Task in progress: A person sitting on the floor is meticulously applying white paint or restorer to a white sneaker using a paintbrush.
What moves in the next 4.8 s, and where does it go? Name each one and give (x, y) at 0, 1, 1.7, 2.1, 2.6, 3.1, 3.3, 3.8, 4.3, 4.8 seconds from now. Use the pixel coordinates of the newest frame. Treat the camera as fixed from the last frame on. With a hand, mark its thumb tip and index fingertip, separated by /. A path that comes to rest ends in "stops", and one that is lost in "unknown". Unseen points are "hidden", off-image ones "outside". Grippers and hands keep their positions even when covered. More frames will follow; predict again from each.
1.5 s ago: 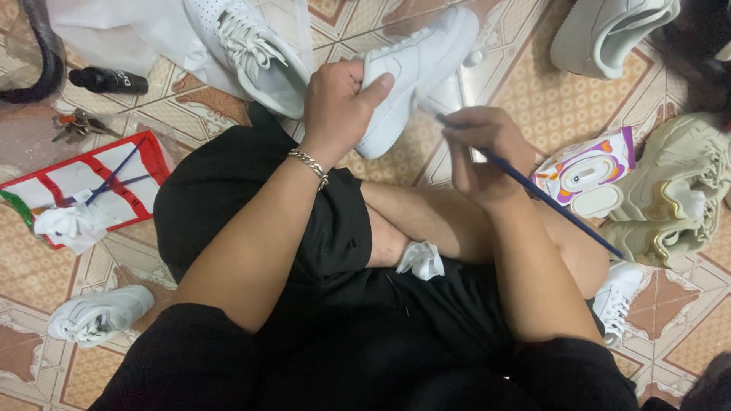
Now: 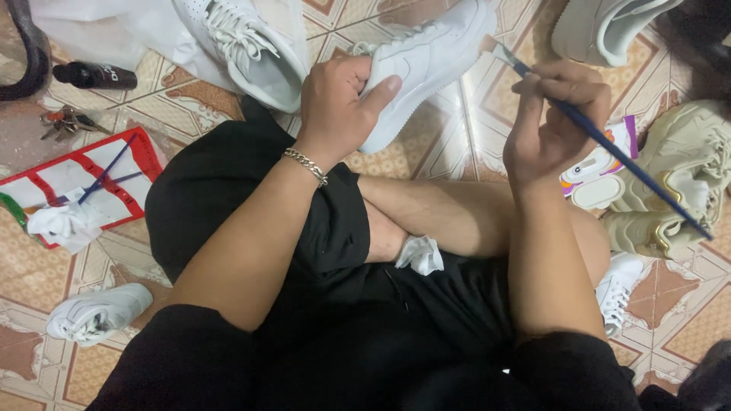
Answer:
white low-top sneaker: (423, 69) (423, 72) (417, 69) (416, 70) (411, 66) (406, 61) stops
long blue paintbrush: (598, 138) (613, 133) (577, 157) (601, 130) (533, 172) (509, 194) (524, 174) (530, 166) stops
left hand: (392, 80)/(361, 104) (390, 80)/(362, 104) (383, 71)/(365, 97) (383, 72)/(372, 94) (379, 59)/(374, 86) stops
right hand: (530, 87)/(547, 94) (537, 79)/(560, 86) (504, 95)/(516, 106) (527, 74)/(544, 85) (475, 101)/(471, 118) (438, 133)/(437, 144) (456, 118)/(455, 131) (465, 105)/(462, 117) (456, 108)/(454, 119) (461, 102)/(464, 120)

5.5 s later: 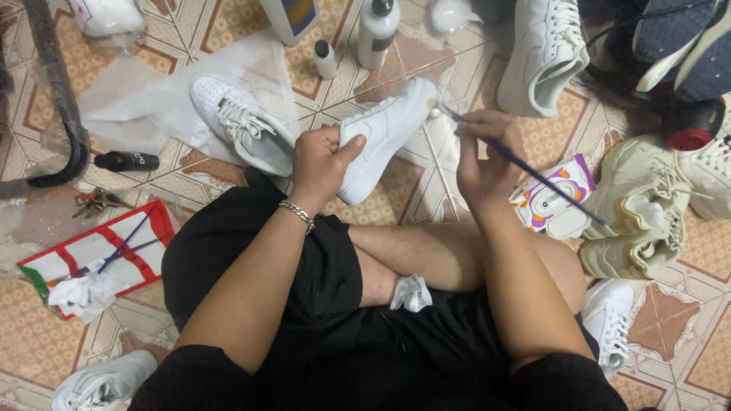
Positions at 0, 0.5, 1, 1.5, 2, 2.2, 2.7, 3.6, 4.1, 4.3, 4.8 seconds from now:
white low-top sneaker: (383, 135) (381, 132) (392, 140) (390, 139) (396, 132) (393, 141) (380, 153) (378, 151) (377, 154) (379, 150) (380, 149)
long blue paintbrush: (517, 162) (522, 173) (515, 124) (507, 123) (523, 124) (561, 132) (552, 156) (513, 261) (525, 244) (520, 218) (536, 217)
left hand: (360, 136)/(356, 155) (361, 132)/(357, 153) (377, 141)/(381, 145) (386, 162)/(385, 135) (391, 172)/(383, 129) (386, 159)/(364, 126) (383, 149)/(376, 136) (374, 142)/(377, 134) (375, 143)/(378, 134) (375, 143)/(381, 136) (375, 147)/(382, 143)
right hand: (459, 122)/(457, 137) (460, 140)/(463, 150) (472, 116)/(482, 117) (465, 115)/(473, 114) (480, 110)/(486, 113) (512, 107)/(520, 112) (491, 144)/(512, 145) (429, 217)/(431, 216) (427, 189)/(443, 203) (430, 185)/(448, 197) (437, 185)/(457, 195)

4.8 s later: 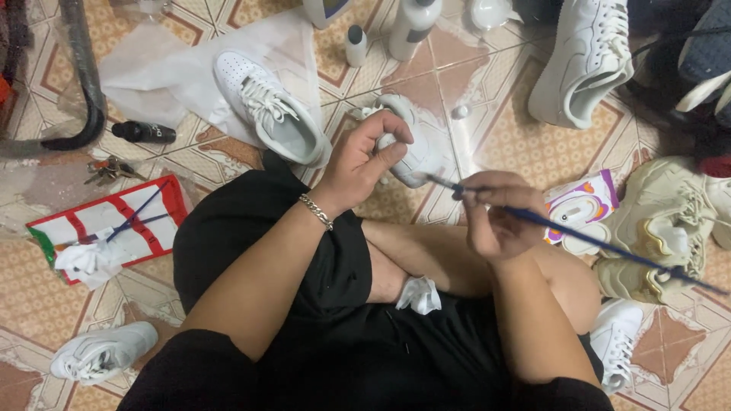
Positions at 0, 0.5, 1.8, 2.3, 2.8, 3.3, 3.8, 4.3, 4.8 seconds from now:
white low-top sneaker: (408, 143) (408, 142) (399, 145) (401, 146) (404, 148) (405, 151) (420, 154) (411, 130) (409, 127)
long blue paintbrush: (565, 232) (581, 217) (555, 257) (531, 273) (516, 287) (502, 302) (595, 143) (544, 130) (538, 129)
left hand: (404, 140)/(410, 137) (404, 141)/(409, 141) (390, 126)/(394, 123) (393, 129)/(397, 126) (397, 132)/(402, 128) (400, 133)/(405, 129) (420, 166)/(422, 130) (404, 149)/(383, 99) (407, 153)/(389, 139)
right hand: (464, 188)/(483, 200) (479, 176)/(498, 189) (453, 195)/(469, 210) (452, 217)/(454, 216) (442, 232)/(439, 219) (433, 244)/(436, 229) (526, 112)/(542, 117) (499, 115)/(506, 118) (495, 116)/(500, 115)

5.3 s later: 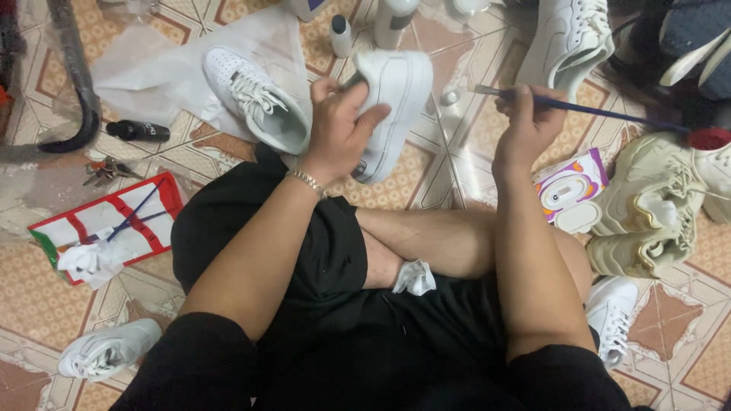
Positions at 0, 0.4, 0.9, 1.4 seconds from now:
long blue paintbrush: (577, 108) (583, 107) (508, 146) (492, 210)
left hand: (389, 106)/(369, 116) (387, 58)/(382, 78) (381, 59)/(377, 79) (383, 61)/(373, 85)
right hand: (525, 90)/(534, 91) (528, 93)/(555, 83) (431, 144)/(457, 138) (407, 185)/(420, 185)

